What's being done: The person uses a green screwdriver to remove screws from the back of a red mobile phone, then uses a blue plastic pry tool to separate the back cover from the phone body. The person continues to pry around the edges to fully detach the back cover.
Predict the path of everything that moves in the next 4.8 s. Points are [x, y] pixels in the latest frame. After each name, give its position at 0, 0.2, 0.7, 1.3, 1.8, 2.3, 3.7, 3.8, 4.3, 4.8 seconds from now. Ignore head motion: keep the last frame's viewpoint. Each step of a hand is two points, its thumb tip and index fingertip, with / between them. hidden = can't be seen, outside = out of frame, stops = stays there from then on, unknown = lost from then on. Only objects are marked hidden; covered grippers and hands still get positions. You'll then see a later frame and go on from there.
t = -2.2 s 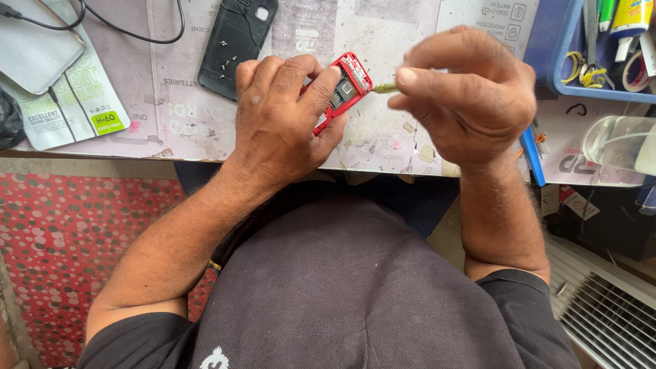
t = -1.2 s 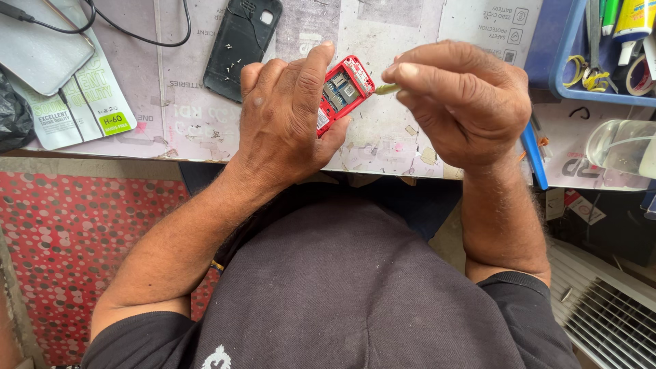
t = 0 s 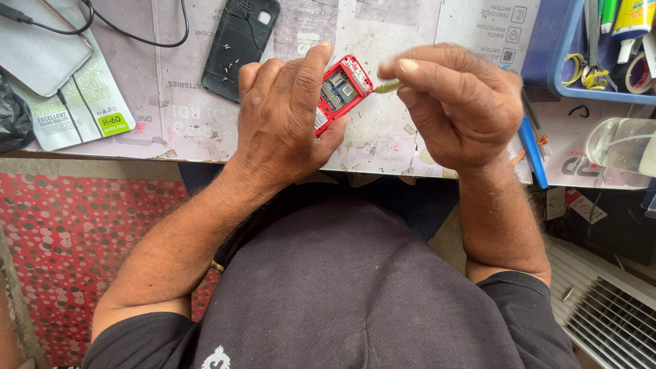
red mobile phone: [330, 99] [330, 99] [330, 99] [347, 77] [325, 95] [325, 95] [350, 100] [370, 98] [386, 69] [371, 64]
green screwdriver: [393, 85] [391, 91] [393, 87] [423, 78] [458, 50] [467, 37] [494, 55] stops
left hand: [343, 115]/[324, 45] [342, 114]/[323, 47] [344, 116]/[326, 46] [357, 104]/[346, 84] [272, 70]/[269, 75] [268, 84]/[212, 27] [321, 117]/[303, 63] [339, 102]/[332, 52] [357, 53]/[345, 47] [270, 55]/[263, 47]
right hand: [390, 83]/[396, 64] [390, 101]/[395, 75] [399, 87]/[405, 67] [436, 80]/[453, 52] [492, 48]/[527, 8] [487, 33]/outside [375, 136]/[352, 86] [393, 126]/[356, 68] [403, 98]/[363, 21] [391, 95]/[352, 34]

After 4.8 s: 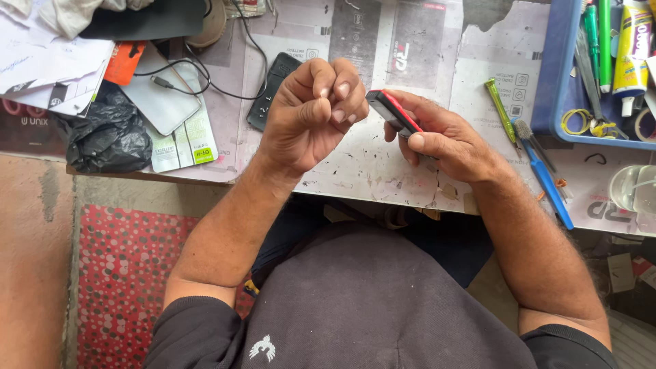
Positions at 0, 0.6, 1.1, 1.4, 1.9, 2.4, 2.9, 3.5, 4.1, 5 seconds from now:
red mobile phone: [399, 118] [399, 121] [397, 118] [395, 111] [399, 108] [399, 106] [401, 105] [398, 107] [393, 104] [424, 113]
left hand: [322, 106]/[318, 102] [320, 114]/[320, 113] [363, 108]/[354, 99] [375, 102]/[383, 75] [362, 101]/[377, 66] [360, 100]/[378, 64] [365, 99]/[379, 65] [368, 93]/[381, 64] [369, 89]/[382, 60] [400, 105]/[392, 64]
right hand: [414, 140]/[385, 97] [414, 138]/[385, 98] [410, 142]/[383, 99] [403, 148]/[389, 85] [391, 143]/[392, 83] [386, 142]/[391, 80] [388, 143]/[391, 82] [386, 138]/[391, 80] [385, 134]/[386, 79] [425, 126]/[406, 62]

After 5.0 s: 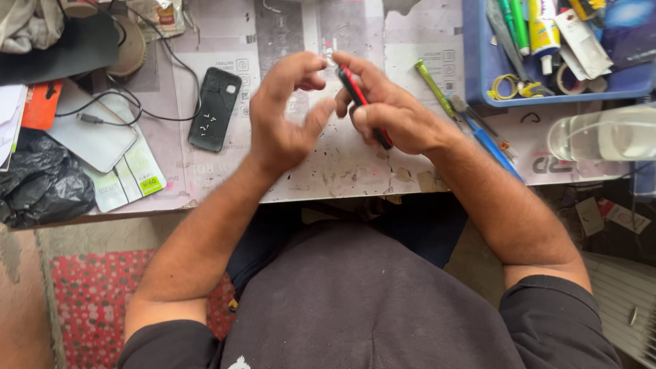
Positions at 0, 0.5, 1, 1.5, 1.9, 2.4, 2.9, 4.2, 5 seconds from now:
red mobile phone: [362, 105] [355, 95] [333, 87] [342, 76] [339, 71] [328, 92] [326, 95] [343, 95] [352, 112]
left hand: [334, 102]/[317, 64] [330, 95]/[326, 72] [306, 76]/[309, 67] [299, 69]/[312, 57] [298, 64]/[312, 53] [295, 69]/[308, 68] [308, 94]/[319, 63] [331, 99]/[324, 57] [333, 103]/[326, 95]
right hand: [363, 117]/[335, 58] [336, 135]/[344, 48] [358, 108]/[351, 49] [367, 94]/[364, 64] [360, 84]/[363, 59] [346, 102]/[340, 89] [338, 99]/[332, 79] [341, 96]/[335, 55] [354, 140]/[312, 93]

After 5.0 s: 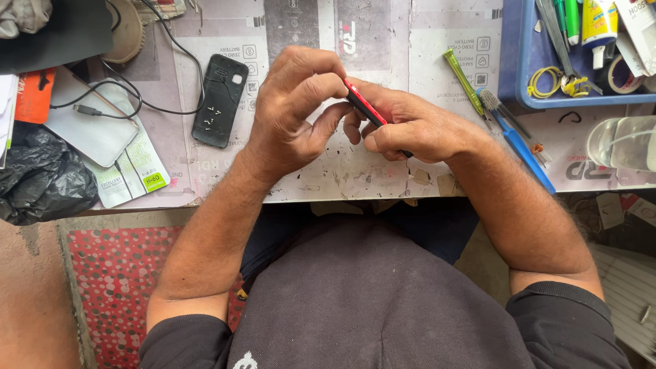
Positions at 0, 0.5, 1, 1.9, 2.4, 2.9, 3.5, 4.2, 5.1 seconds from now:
red mobile phone: [373, 114] [364, 93] [359, 94] [358, 92] [359, 90] [348, 92] [366, 113] [357, 116] [356, 122]
left hand: [352, 103]/[346, 97] [333, 93]/[335, 70] [331, 94]/[332, 77] [334, 91]/[334, 75] [335, 84]/[340, 64] [322, 65]/[327, 62] [344, 106]/[340, 92] [333, 112]/[341, 111] [332, 108]/[334, 107]
right hand: [373, 144]/[329, 88] [345, 135]/[356, 36] [352, 129]/[353, 39] [355, 125]/[349, 35] [353, 121]/[348, 33] [351, 123]/[339, 37] [364, 141]/[321, 103] [355, 147]/[313, 96] [356, 148]/[314, 98]

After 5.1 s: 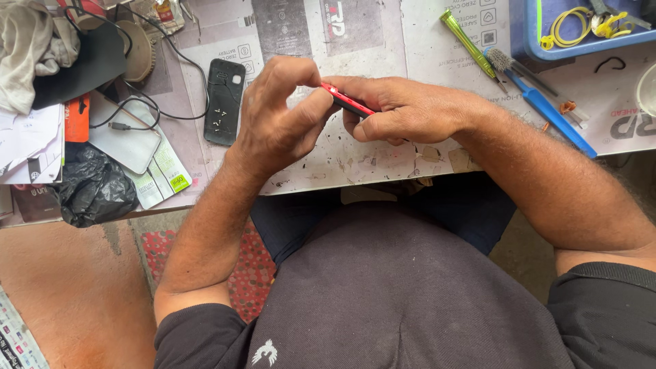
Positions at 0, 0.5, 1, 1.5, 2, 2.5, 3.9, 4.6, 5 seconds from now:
red mobile phone: [359, 108] [348, 92] [351, 89] [347, 97] [356, 120] [353, 114] [351, 110] stops
left hand: [333, 96]/[331, 95] [323, 84]/[317, 62] [315, 88]/[317, 83] [326, 100]/[316, 87] [341, 116]/[325, 114] [336, 105]/[322, 106] [342, 109]/[321, 96] [343, 113]/[318, 92] [343, 108]/[321, 90]
right hand: [361, 134]/[317, 89] [340, 126]/[322, 47] [341, 138]/[326, 41] [351, 139]/[318, 56] [361, 154]/[313, 109] [353, 145]/[310, 96] [353, 136]/[315, 91] [350, 130]/[320, 84] [348, 131]/[317, 83]

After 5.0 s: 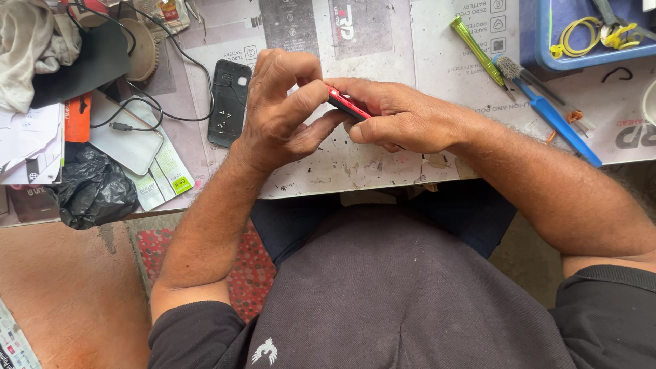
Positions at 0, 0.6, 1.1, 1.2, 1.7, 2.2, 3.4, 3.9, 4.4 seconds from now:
red mobile phone: [357, 111] [358, 108] [357, 107] [357, 107] [355, 103] [356, 95] [363, 118] [367, 130] [363, 137]
left hand: [352, 113]/[331, 95] [348, 113]/[331, 97] [346, 113]/[335, 98] [348, 115]/[337, 100] [345, 114]/[339, 93] [354, 110]/[350, 67] [348, 124]/[358, 99] [358, 128]/[365, 100] [368, 127]/[375, 92]
right hand: [357, 136]/[325, 87] [357, 135]/[323, 74] [353, 133]/[326, 72] [354, 131]/[327, 70] [362, 139]/[335, 58] [358, 123]/[333, 50] [364, 138]/[374, 105] unknown

